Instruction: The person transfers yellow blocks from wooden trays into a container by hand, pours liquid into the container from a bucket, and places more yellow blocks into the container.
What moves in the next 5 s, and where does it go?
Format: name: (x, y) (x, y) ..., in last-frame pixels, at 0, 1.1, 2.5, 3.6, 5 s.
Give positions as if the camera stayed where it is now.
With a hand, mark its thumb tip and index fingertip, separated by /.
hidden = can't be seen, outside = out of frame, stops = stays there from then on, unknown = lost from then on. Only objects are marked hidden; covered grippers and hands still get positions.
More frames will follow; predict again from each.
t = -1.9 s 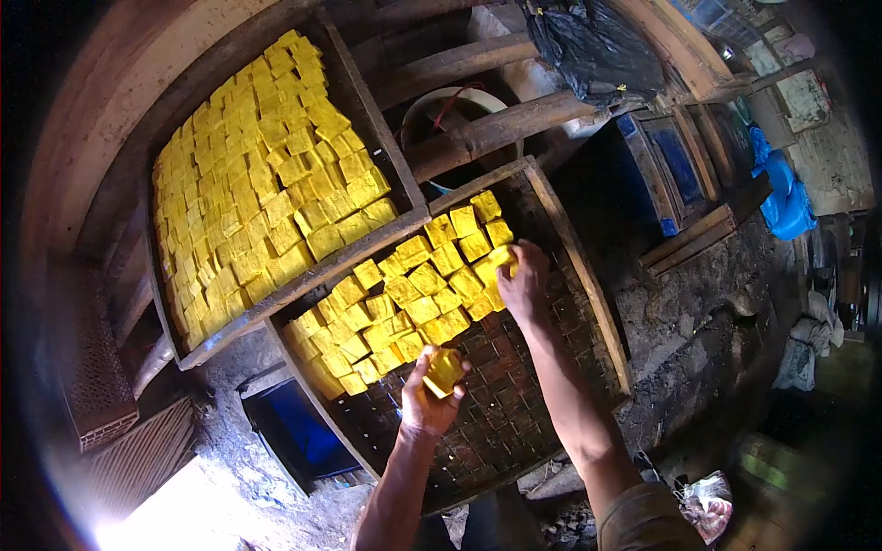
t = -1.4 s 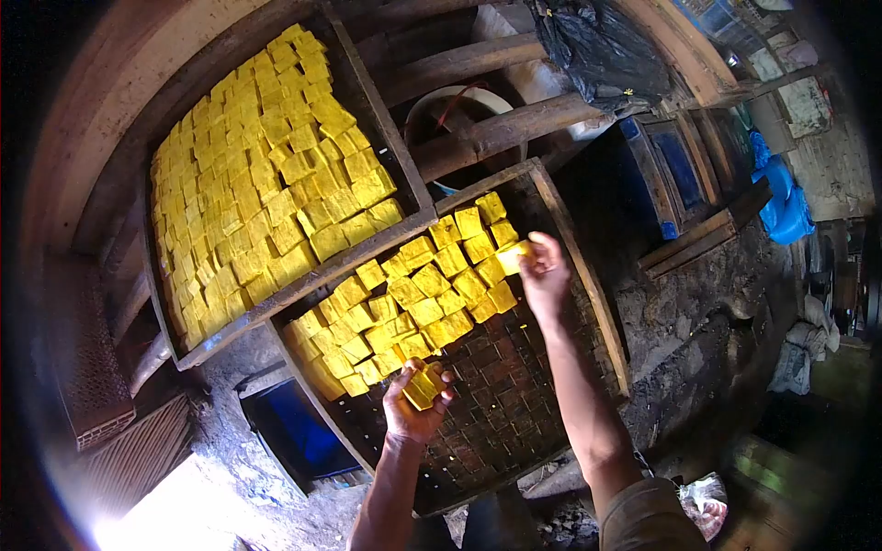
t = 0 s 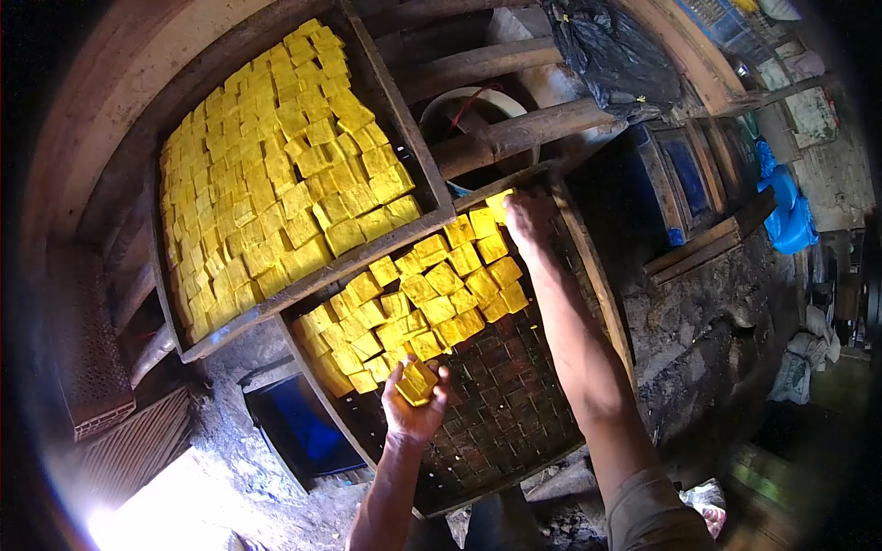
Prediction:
bunch of yellow blocks: (416, 383) (440, 403) (421, 424) (424, 439) (384, 465)
small stack of yellow blocks: (513, 296) (508, 306) (473, 218) hidden hidden
handful of yellow blocks: hidden hidden hidden (488, 314) (457, 243)
left hand: (395, 364)/(409, 356) (397, 382)/(423, 370) (375, 403)/(409, 389) (396, 424)/(429, 400) (358, 448)/(384, 441)
right hand: (500, 209)/(508, 213) (508, 307)/(517, 297) (473, 218)/(485, 209) (474, 332)/(489, 304) (456, 250)/(466, 232)

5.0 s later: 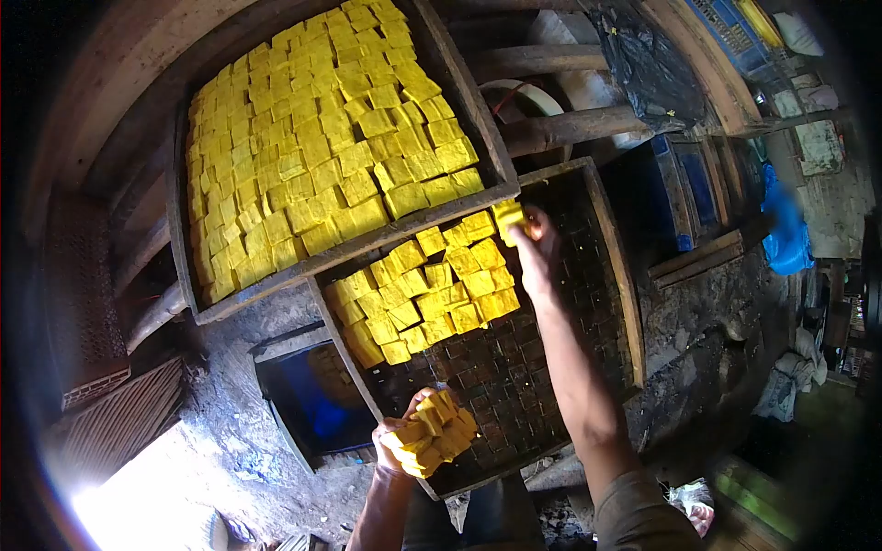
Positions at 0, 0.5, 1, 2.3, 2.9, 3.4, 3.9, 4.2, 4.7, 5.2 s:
bunch of yellow blocks: (431, 434) (414, 443) (337, 510) (324, 464) (301, 456) (318, 441) (299, 455) (301, 455) (305, 450) (299, 447)
handful of yellow blocks: (509, 220) (506, 213) (369, 451) (289, 412) hidden hidden hidden hidden hidden hidden
left hand: (405, 417)/(432, 409) (388, 433)/(419, 419) (314, 501)/(336, 481) (306, 447)/(320, 444) (284, 448)/(301, 438) (289, 420)/(309, 411) (283, 438)/(304, 431) (285, 437)/(305, 432) (287, 427)/(311, 425) (289, 432)/(314, 427)
right hand: (509, 226)/(517, 211) (511, 202)/(510, 196) (379, 452)/(370, 421) (292, 430)/(285, 407) (302, 399)/(311, 383) (302, 412)/(309, 392) (308, 374)/(304, 378) (304, 378)/(303, 380) (300, 431)/(287, 408) (297, 448)/(284, 420)

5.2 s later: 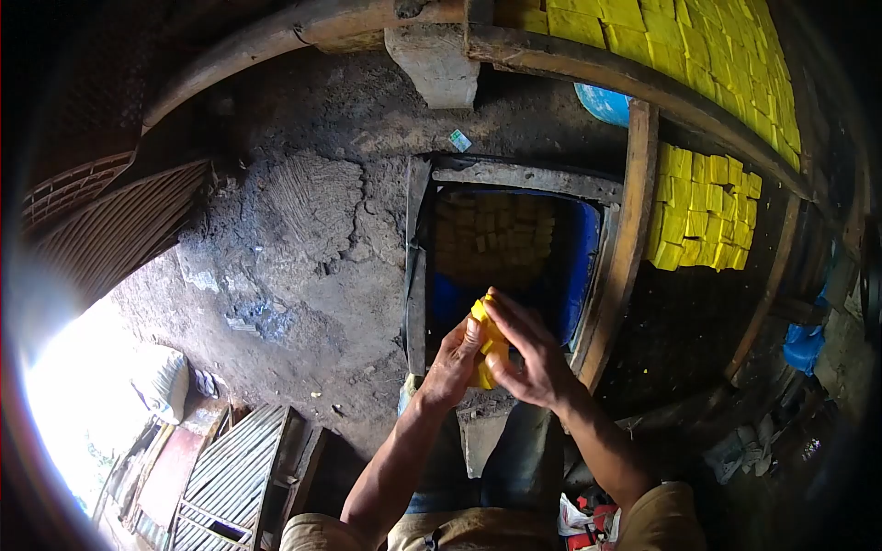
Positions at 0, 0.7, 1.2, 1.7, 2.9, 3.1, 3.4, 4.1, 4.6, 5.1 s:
bunch of yellow blocks: (487, 351) (454, 367) (469, 339) (501, 220) hidden hidden hidden hidden hidden hidden
bunch of yellow blocks: hidden hidden hidden hidden (754, 259) (748, 248) (763, 232) (749, 181) (786, 222) (720, 296)
small stack of yellow blocks: hidden hidden hidden hidden hidden hidden hidden hidden (769, 271) (738, 267)
left hand: (470, 321)/(498, 316) (439, 332)/(465, 319) (448, 315)/(463, 301) (453, 286)/(467, 272) (706, 324)/(700, 304) (730, 317)/(724, 301) (735, 310)/(731, 296) (746, 289)/(737, 271) (769, 217)/(756, 206) (724, 264)/(730, 257)
right hand: (490, 355)/(491, 302) (441, 240)/(449, 214) (484, 283)/(498, 242) (486, 224)/(500, 206) (751, 256)/(765, 256) (750, 251)/(767, 245) (760, 233)/(768, 223) (756, 182)/(758, 179) (788, 232)/(787, 204) (739, 267)/(747, 265)

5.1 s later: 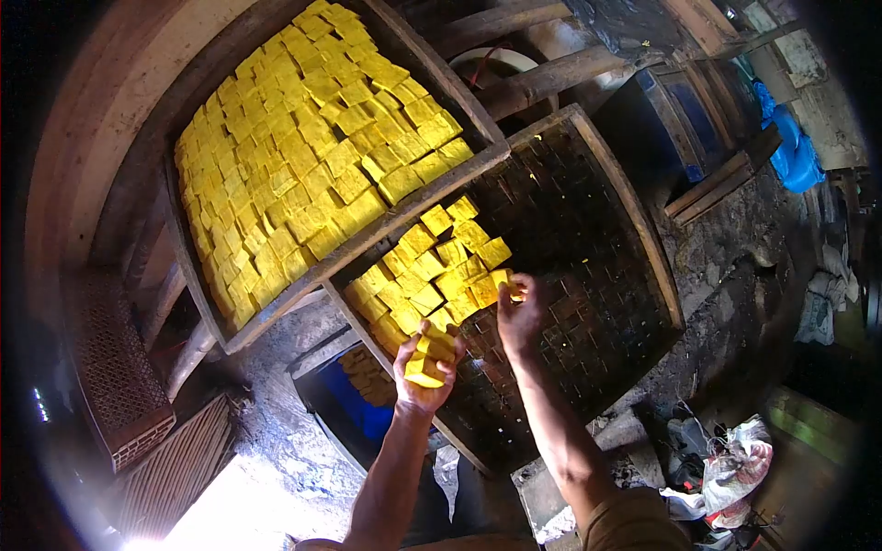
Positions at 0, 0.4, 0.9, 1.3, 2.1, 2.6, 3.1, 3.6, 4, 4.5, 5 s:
bunch of yellow blocks: (430, 358) (417, 384) (386, 386) (375, 381) (406, 362) (408, 375) (388, 397) (375, 405) (365, 384) (386, 416) (397, 420)
small stack of yellow blocks: (506, 284) (479, 264) (455, 247) (456, 214) hidden hidden hidden hidden hidden hidden hidden
small stack of yellow blocks: hidden hidden hidden hidden (475, 292) (469, 270) (449, 255) (432, 231) (407, 242) hidden hidden
left hand: (411, 337)/(422, 322) (391, 367)/(416, 350) (362, 374)/(382, 349) (348, 370)/(370, 341) (376, 350)/(404, 331) (363, 366)/(406, 342) (336, 388)/(382, 356) (335, 401)/(373, 370) (321, 381)/(368, 351) (367, 365)/(403, 363) (367, 407)/(410, 386)
right hand: (505, 284)/(514, 273) (485, 269)/(497, 246) (459, 248)/(473, 230) (458, 215)/(467, 189) (443, 342)/(450, 304) (475, 278)/(485, 258) (448, 266)/(459, 244) (430, 241)/(442, 219) (409, 244)/(426, 213) (404, 432)/(373, 407) (453, 319)/(459, 307)

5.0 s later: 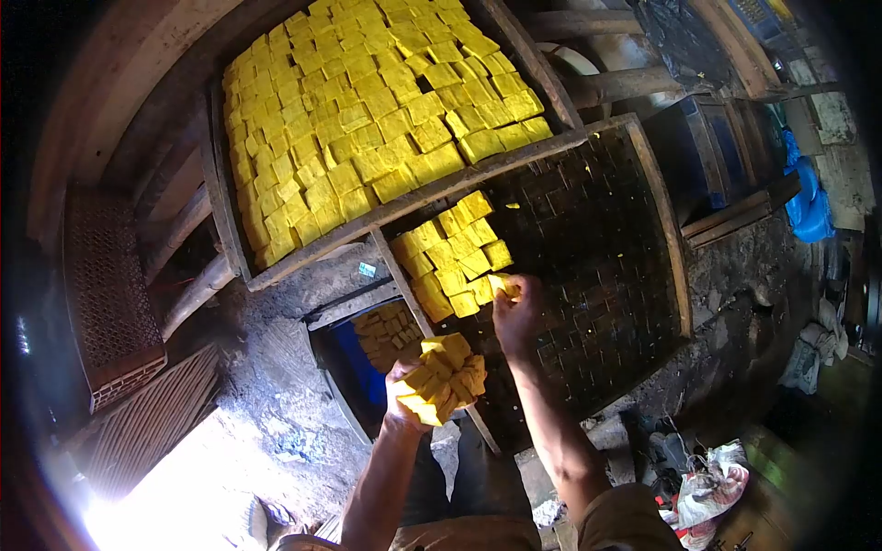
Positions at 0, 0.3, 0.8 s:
bunch of yellow blocks: (440, 379) (431, 385) (422, 390)
handful of yellow blocks: (503, 287) (497, 255) (478, 236)
left hand: (411, 362)/(457, 345) (390, 374)/(440, 352) (381, 382)/(428, 359)
right hand: (502, 287)/(511, 275) (500, 260)/(513, 239) (477, 240)/(492, 219)

